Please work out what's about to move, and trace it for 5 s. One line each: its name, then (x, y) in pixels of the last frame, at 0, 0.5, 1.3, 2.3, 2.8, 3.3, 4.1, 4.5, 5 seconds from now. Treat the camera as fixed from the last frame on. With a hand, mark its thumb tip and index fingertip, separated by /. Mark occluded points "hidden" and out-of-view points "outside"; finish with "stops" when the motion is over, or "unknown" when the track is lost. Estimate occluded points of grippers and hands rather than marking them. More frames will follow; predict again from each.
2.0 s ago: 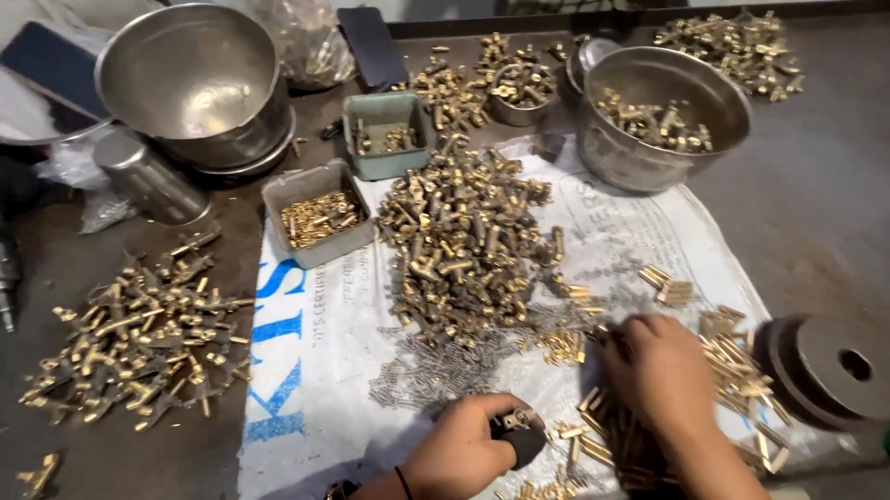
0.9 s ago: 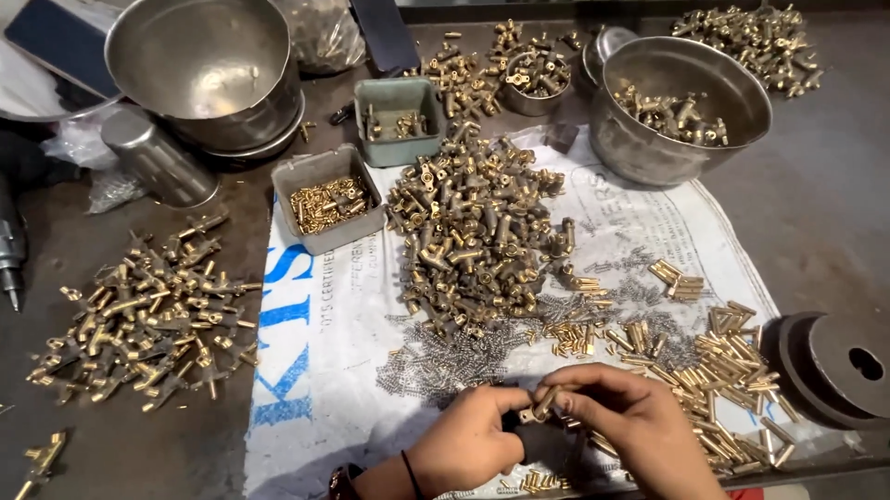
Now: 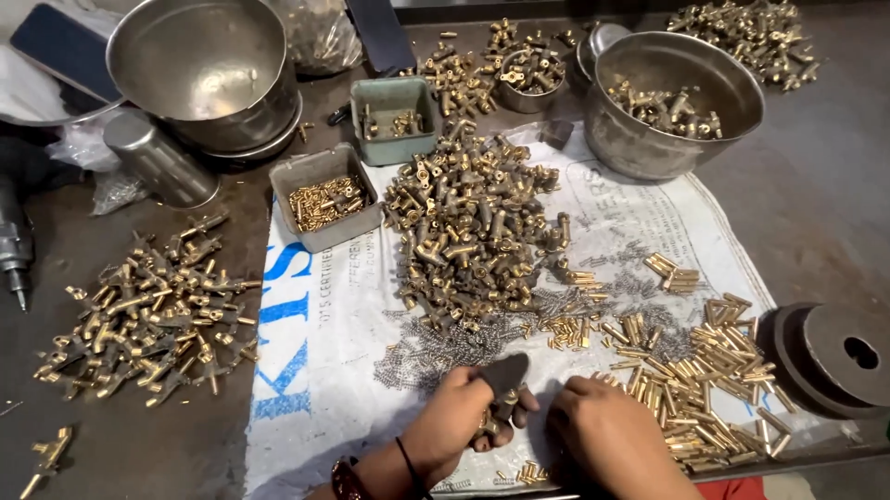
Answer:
brass valve body: (501, 410) (498, 416) (497, 428) hidden hidden hidden hidden hidden hidden
brass valve body: hidden hidden hidden hidden (505, 387) (503, 397) (498, 369) (519, 396) (520, 404)
brass plunger pin: hidden hidden hidden hidden hidden hidden (585, 283) (547, 382) (540, 393)
left hand: (513, 365)/(528, 407) (504, 359)/(525, 400) (518, 373)/(527, 406) (509, 375)/(519, 365) (515, 412)/(531, 394) (524, 417)/(531, 393) (502, 397)/(522, 380) (512, 419)/(536, 385) (517, 428)/(530, 398)
right hand: (561, 424)/(562, 414) (536, 412)/(538, 394) (538, 422)/(536, 405) (597, 285)/(593, 271) (554, 290)/(556, 276) (535, 394)/(542, 386) (597, 279)/(592, 274) (560, 386)/(548, 360) (545, 407)/(562, 377)

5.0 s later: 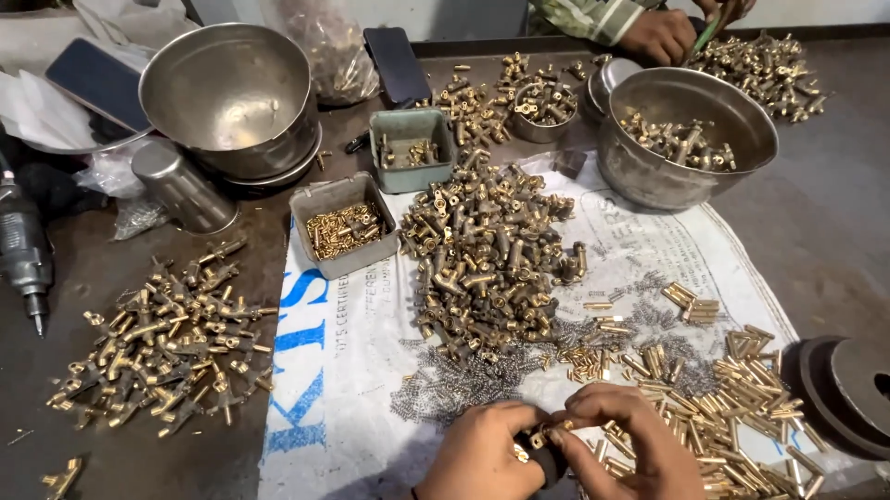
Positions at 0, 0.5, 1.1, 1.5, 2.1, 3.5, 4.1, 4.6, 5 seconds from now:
brass valve body: (538, 437) (522, 442) (506, 418) (515, 437) hidden hidden hidden hidden hidden
left hand: (536, 463)/(548, 431) (538, 406)/(553, 433) (501, 368)/(526, 405) (522, 379)/(535, 419) (305, 351)/(296, 335) (545, 452)/(571, 423) (544, 437)/(564, 411) (548, 459)/(565, 422) (554, 460)/(568, 443)
right hand: (564, 440)/(581, 410) (611, 398)/(607, 382) (567, 425)/(563, 407) (548, 438)/(552, 425) (621, 375)/(629, 367) (568, 431)/(574, 422) (595, 330)/(586, 317) (597, 402)/(584, 391) (592, 423)/(586, 409)

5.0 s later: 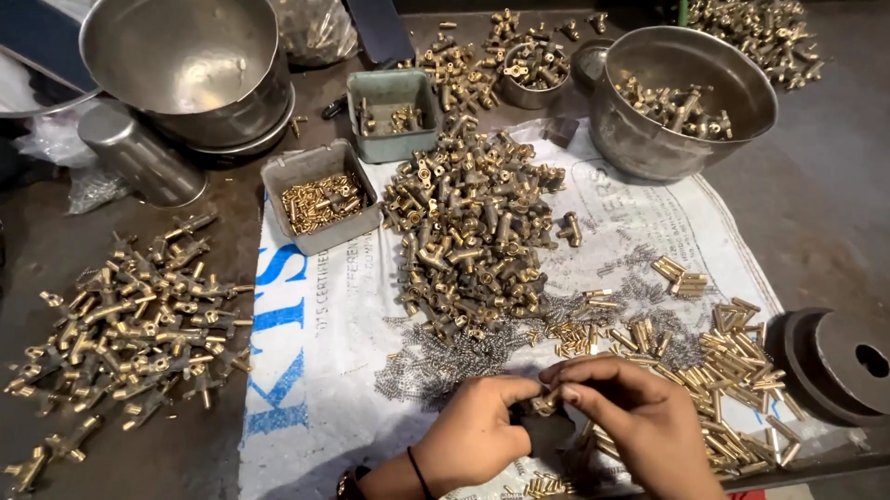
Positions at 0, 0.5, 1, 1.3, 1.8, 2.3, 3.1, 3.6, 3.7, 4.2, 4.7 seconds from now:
brass valve body: (544, 403) (510, 413) (517, 416) (517, 423) hidden hidden hidden hidden hidden hidden hidden
brass valve body: (572, 229) (572, 229) (572, 229) (572, 229) (560, 220) (486, 369) (503, 398) (534, 408) (530, 398) (533, 400) (533, 411)
left hand: (536, 433)/(550, 415) (522, 368)/(535, 405) (517, 366)/(529, 405) (526, 375)/(538, 412) (507, 376)/(525, 403) (516, 391)/(527, 375) (513, 419)/(521, 400) (554, 426)/(560, 405) (545, 424)/(553, 408) (543, 425)/(545, 406) (547, 442)/(540, 445)
right hand: (574, 395)/(569, 381) (558, 443)/(552, 421) (547, 415)/(549, 398) (547, 420)/(551, 408) (558, 233)/(561, 207) (557, 263)/(555, 250) (526, 409)/(530, 393) (597, 290)/(590, 268) (594, 279)/(600, 263) (566, 386)/(554, 379) (556, 432)/(555, 413)

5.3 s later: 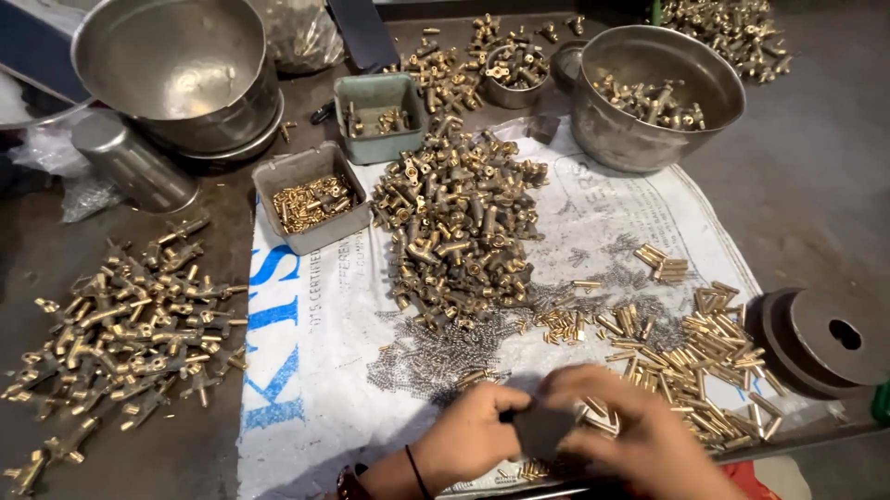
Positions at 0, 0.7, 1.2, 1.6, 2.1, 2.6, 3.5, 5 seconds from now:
brass valve body: (516, 400) (497, 391) (505, 422) hidden hidden hidden hidden hidden
brass valve body: hidden hidden hidden (544, 276) (518, 356) (495, 366) (510, 385) hidden
left hand: (547, 430)/(547, 440) (492, 342)/(516, 390) (512, 371)/(525, 401) (509, 367)/(523, 405) (497, 365)/(516, 362) (515, 380)/(507, 365) (524, 410)/(518, 384) (513, 386)/(524, 404)
right hand: (561, 452)/(548, 414) (546, 388)/(545, 373) (527, 416)/(532, 401) (539, 287)/(545, 267) (539, 375)/(537, 339) (535, 409)/(533, 382) (555, 345)/(549, 326) (596, 379)/(602, 362)

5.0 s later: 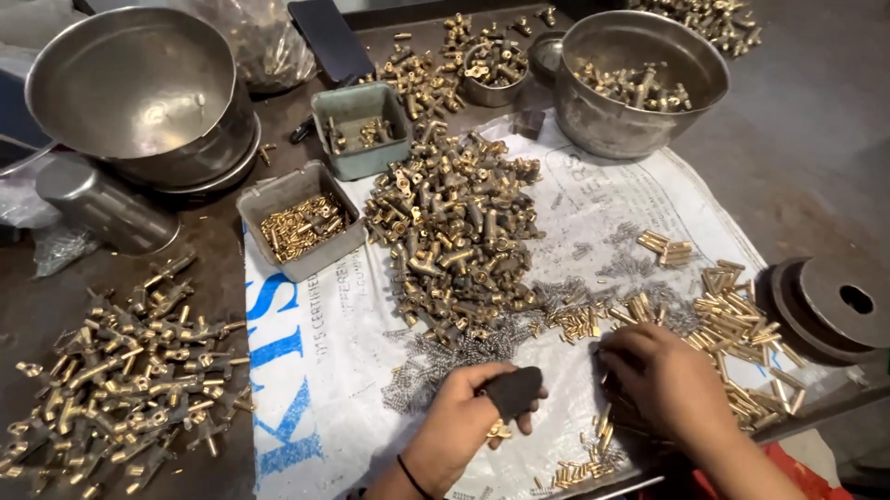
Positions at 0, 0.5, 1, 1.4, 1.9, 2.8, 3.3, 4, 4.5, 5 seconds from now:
brass valve body: hidden hidden hidden (530, 290) (478, 330) (531, 382) (494, 365) (530, 404) (542, 407) (502, 391)
brass plunger pin: hidden hidden hidden hidden hidden hidden hidden (555, 379) (548, 403) hidden
left hand: (524, 379)/(537, 396) (506, 364)/(528, 391) (515, 365)/(528, 392) (524, 377)/(533, 396) (488, 354)/(505, 333) (526, 402)/(534, 369) (519, 379)/(521, 364) (536, 427)/(544, 403) (545, 431)/(558, 426) (496, 349)/(523, 391)
right hand: (604, 358)/(607, 341) (559, 392)/(555, 376) (534, 406)/(541, 391) (535, 301)/(536, 282) (556, 368)/(554, 349) (556, 378)/(552, 356) (610, 369)/(613, 341) (574, 376)/(564, 358) (569, 419)/(559, 375) (574, 344)/(566, 325)

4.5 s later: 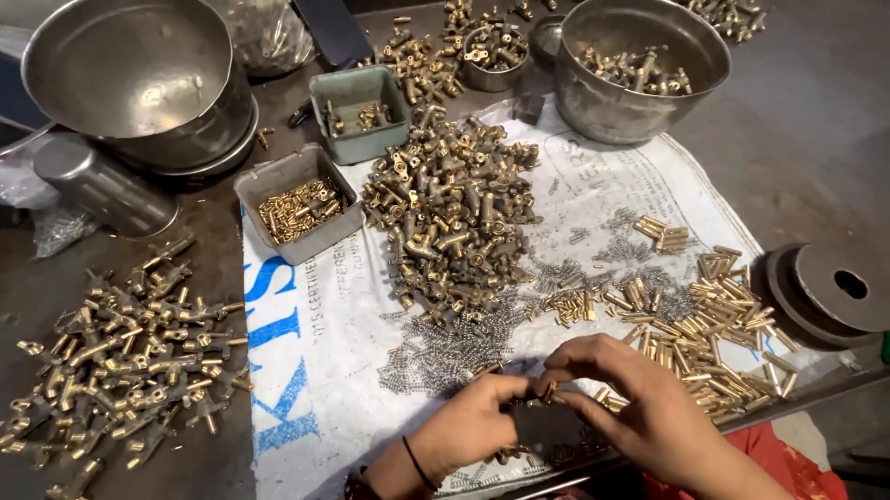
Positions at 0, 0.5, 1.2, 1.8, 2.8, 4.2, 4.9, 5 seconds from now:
brass valve body: (542, 393) (503, 377) (504, 374) (503, 382) (504, 395) hidden hidden hidden
brass valve body: hidden hidden hidden hidden hidden (391, 251) (375, 345) (403, 377)
left hand: (545, 417)/(558, 412) (497, 335)/(524, 377) (497, 338)/(526, 374) (498, 337)/(525, 362) (503, 352)/(522, 367) (385, 287)/(377, 263) (378, 353)/(381, 335) (409, 382)/(413, 365)
right hand: (570, 405)/(561, 361) (575, 331)/(567, 312) (588, 322)/(588, 304) (548, 367)/(542, 345) (538, 395)/(529, 371) (599, 365)/(603, 347) (579, 382)/(563, 355) (535, 387)/(525, 365)

